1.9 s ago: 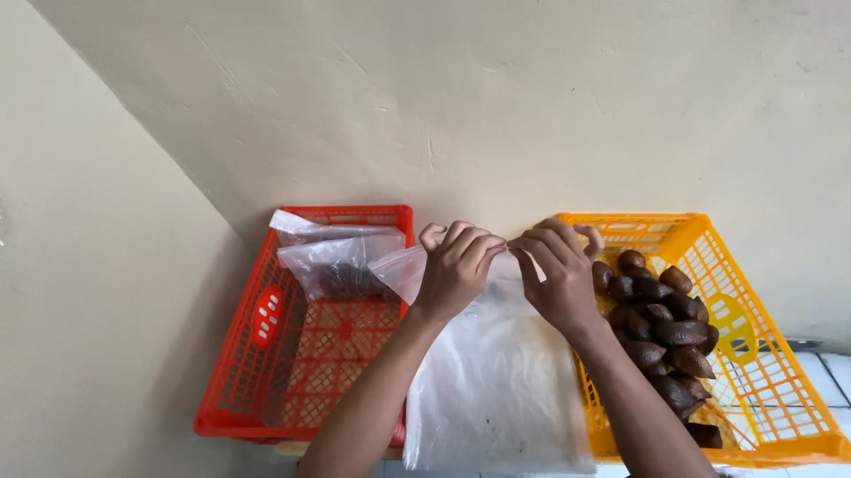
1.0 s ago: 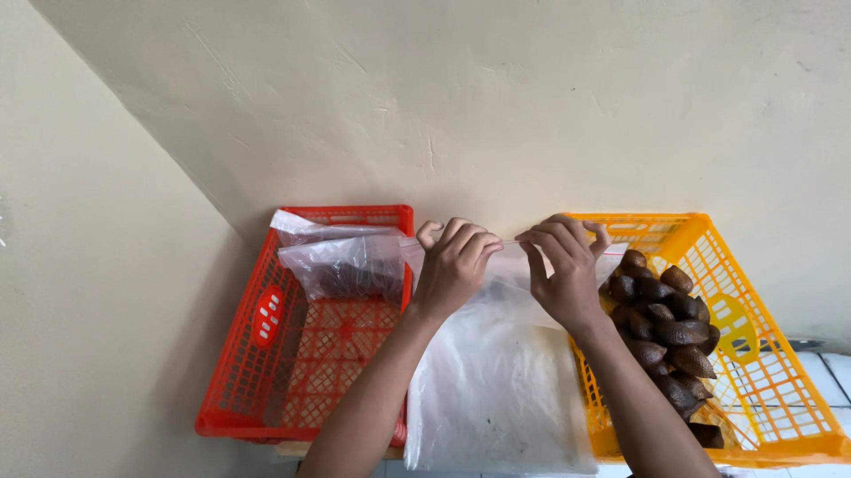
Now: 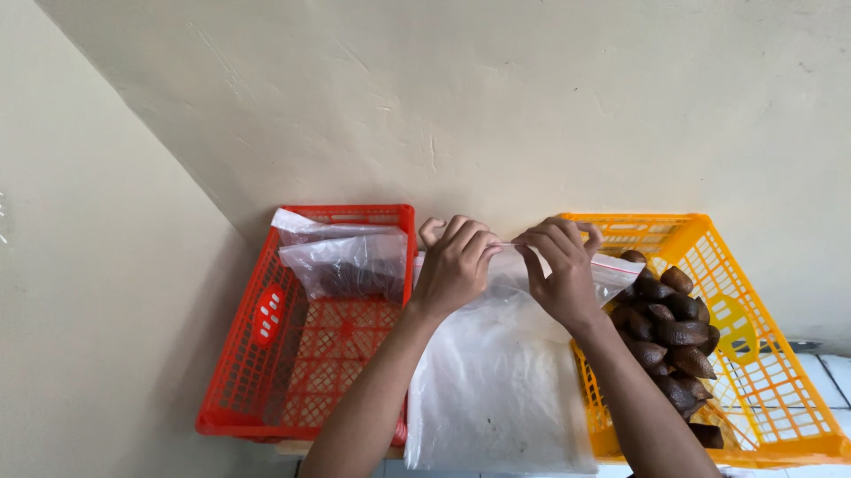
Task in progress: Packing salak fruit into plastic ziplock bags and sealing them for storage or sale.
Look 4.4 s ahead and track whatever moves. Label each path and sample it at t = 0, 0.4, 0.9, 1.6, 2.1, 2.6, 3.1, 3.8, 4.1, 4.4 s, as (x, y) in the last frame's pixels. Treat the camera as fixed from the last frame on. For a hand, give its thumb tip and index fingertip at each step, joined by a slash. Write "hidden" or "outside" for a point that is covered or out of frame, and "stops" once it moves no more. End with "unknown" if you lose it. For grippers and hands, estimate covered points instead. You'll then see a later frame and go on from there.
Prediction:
clear ziplock bag with salak fruit: (509, 274) (508, 273) (507, 275) (507, 278) (501, 246) (502, 243) (501, 249) (495, 254) (496, 259) (495, 265)
left hand: (501, 243)/(495, 249) (492, 239)/(487, 246) (499, 246)/(497, 252) (505, 244)/(502, 251) (408, 195)/(406, 197) (396, 192)/(409, 194) (403, 213)/(414, 208) (402, 209)/(407, 203) (405, 212)/(421, 219) (420, 250)/(421, 227)
right hand: (519, 242)/(517, 244) (517, 242)/(516, 243) (506, 250)/(506, 250) (508, 250)/(507, 248) (617, 215)/(618, 219) (621, 213)/(621, 212) (612, 230)/(618, 207) (626, 219)/(609, 222) (624, 235)/(601, 226) (597, 268)/(594, 232)

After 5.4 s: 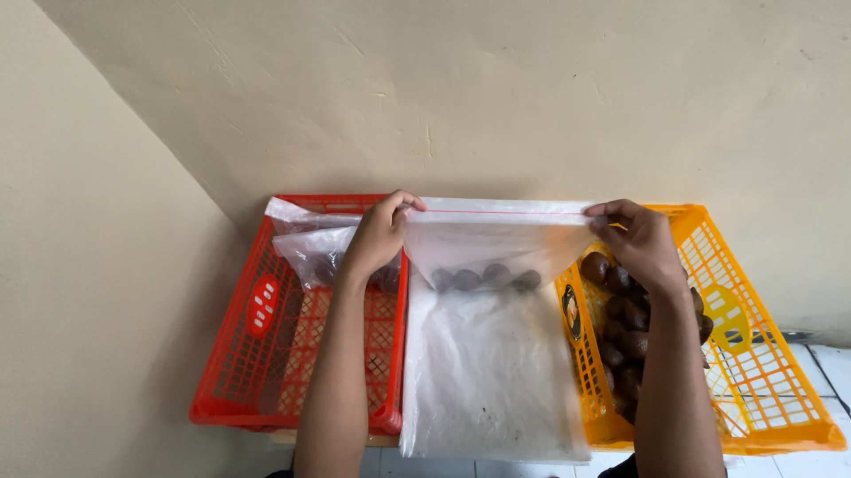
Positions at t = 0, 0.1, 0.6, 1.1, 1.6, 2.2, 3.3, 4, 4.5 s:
clear ziplock bag with salak fruit: (492, 247) (493, 246) (491, 251) (489, 249) (488, 255) (490, 255) (488, 267) stops
left hand: (405, 214)/(424, 206) (420, 235)/(423, 207) (418, 220)/(418, 211) (412, 213)/(425, 213) (420, 233)/(422, 221) (413, 232)/(431, 217) (433, 249)/(437, 242) (456, 262)/(456, 266) (468, 275)/(470, 255)
right hand: (589, 225)/(591, 213) (582, 243)/(589, 216) (586, 220)/(587, 213) (594, 218)/(584, 213) (573, 235)/(571, 224) (586, 225)/(571, 222) (539, 244)/(530, 239) (522, 285)/(512, 252) (521, 276)/(516, 256)

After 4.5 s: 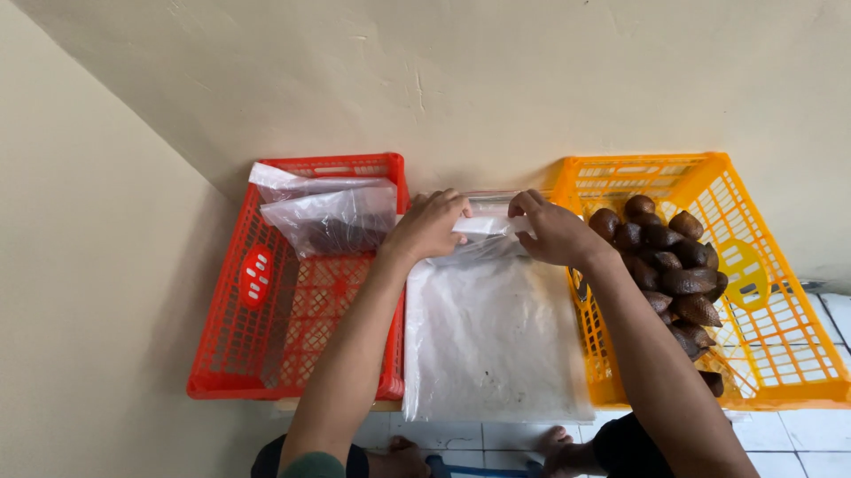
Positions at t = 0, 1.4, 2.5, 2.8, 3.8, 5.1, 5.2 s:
clear ziplock bag with salak fruit: (487, 236) (495, 234) (477, 208) (350, 198) (338, 238) (320, 246) (320, 246)
left hand: (465, 240)/(467, 218) (479, 236)/(485, 228) (462, 178)/(466, 180) (316, 158)/(321, 162) (322, 213)/(330, 220) (390, 209)/(386, 218) (392, 210)/(394, 213)
right hand: (522, 239)/(516, 217) (530, 222)/(531, 223) (635, 149)/(610, 145) (620, 150)/(600, 157) (594, 156)/(582, 163) stops

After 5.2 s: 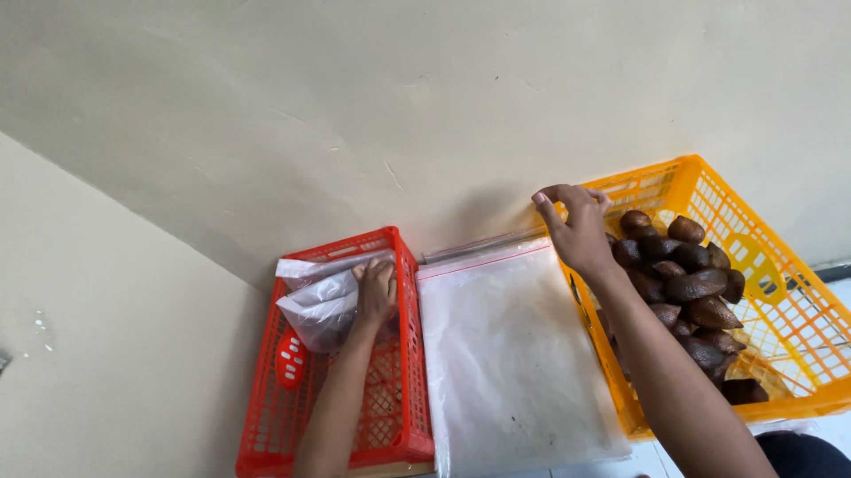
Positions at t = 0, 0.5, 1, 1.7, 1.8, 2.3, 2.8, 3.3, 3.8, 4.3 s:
empty clear ziplock bag: (508, 349) (508, 349) (506, 354) (499, 354) (498, 353) (493, 353) (492, 346) (491, 347) (499, 351) (501, 351)
left hand: (394, 276)/(398, 277) (350, 317)/(312, 297) (459, 269)/(441, 233) (448, 265)/(437, 248) (449, 266)/(437, 249) (452, 274)/(449, 262) (436, 266)/(438, 265) (416, 265)/(420, 264) (433, 296)/(452, 292) (430, 293)/(443, 282)
right hand: (535, 196)/(536, 202) (522, 201)/(523, 206) (504, 262)/(500, 251) (513, 299)/(510, 252) (511, 293)/(507, 261) (506, 260)/(509, 255) (500, 255)/(501, 251) (511, 312)/(505, 308) (520, 265)/(531, 269) (518, 267)/(534, 263)

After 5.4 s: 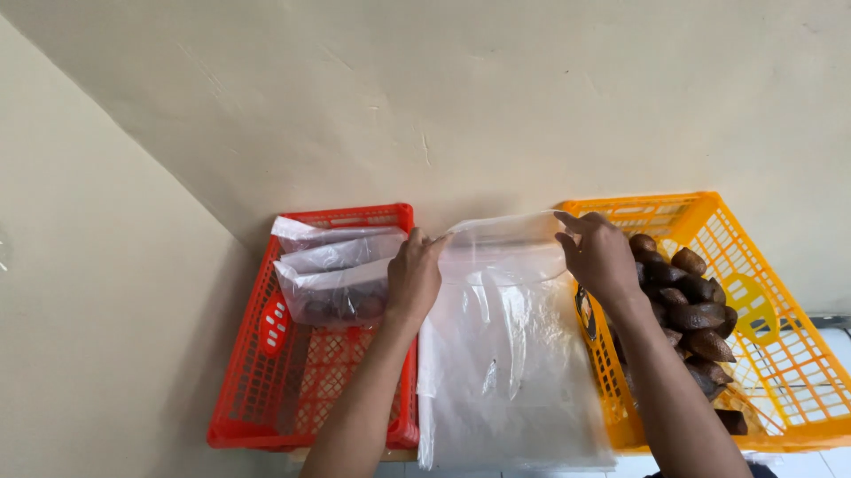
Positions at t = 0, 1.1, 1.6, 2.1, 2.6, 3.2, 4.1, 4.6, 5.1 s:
empty clear ziplock bag: (505, 325) (494, 262) (503, 229) (503, 242) (494, 240) (492, 249) (503, 237) (499, 231) (505, 230)
left hand: (435, 260)/(449, 239) (410, 250)/(431, 225) (404, 233)/(421, 205) (431, 252)/(429, 212) (422, 258)/(435, 217) (435, 260)/(435, 214) (411, 250)/(405, 220) (435, 247)/(420, 215) (424, 240)/(400, 220)
right hand: (559, 240)/(558, 217) (582, 241)/(570, 221) (605, 211)/(594, 188) (582, 244)/(578, 202) (567, 262)/(561, 211) (562, 259)/(557, 209) (597, 245)/(607, 208) (585, 233)/(595, 194) (592, 238)/(608, 204)

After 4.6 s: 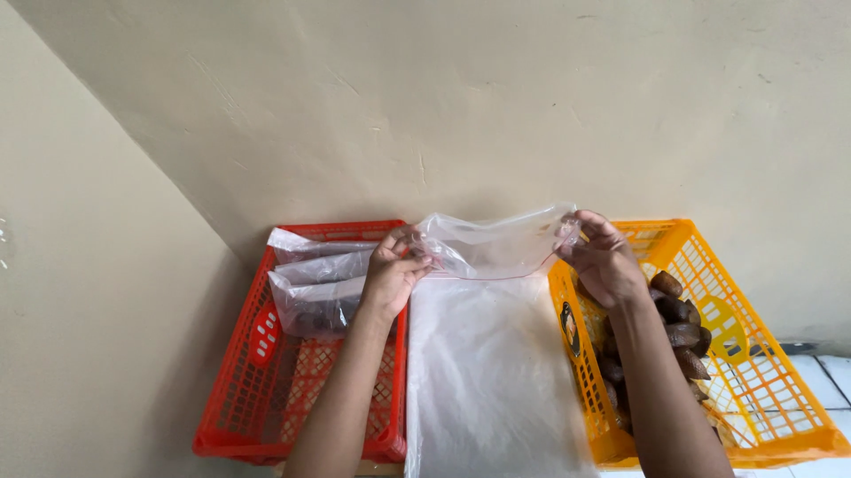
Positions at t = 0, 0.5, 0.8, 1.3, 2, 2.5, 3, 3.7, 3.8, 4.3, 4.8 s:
empty clear ziplock bag: (492, 247) (497, 246) (497, 248) (477, 258) (500, 257) (507, 247) (495, 252) (499, 261) (504, 261) (505, 249) (508, 266)
left hand: (431, 260)/(417, 229) (419, 253)/(397, 233) (411, 254)/(406, 221) (407, 249)/(400, 236) (423, 270)/(421, 260) (431, 260)/(441, 253) (421, 262)/(428, 248) (423, 274)/(436, 253) (424, 280)/(439, 260) (405, 257)/(394, 241) (416, 261)/(427, 241)
right hand: (572, 251)/(582, 215) (579, 257)/(593, 225) (599, 251)/(583, 212) (558, 254)/(554, 235) (595, 231)/(575, 234) (589, 245)/(577, 214) (562, 258)/(562, 216) (584, 265)/(569, 228) (595, 266)/(581, 229) (606, 259)/(604, 224) (597, 238)/(581, 235)

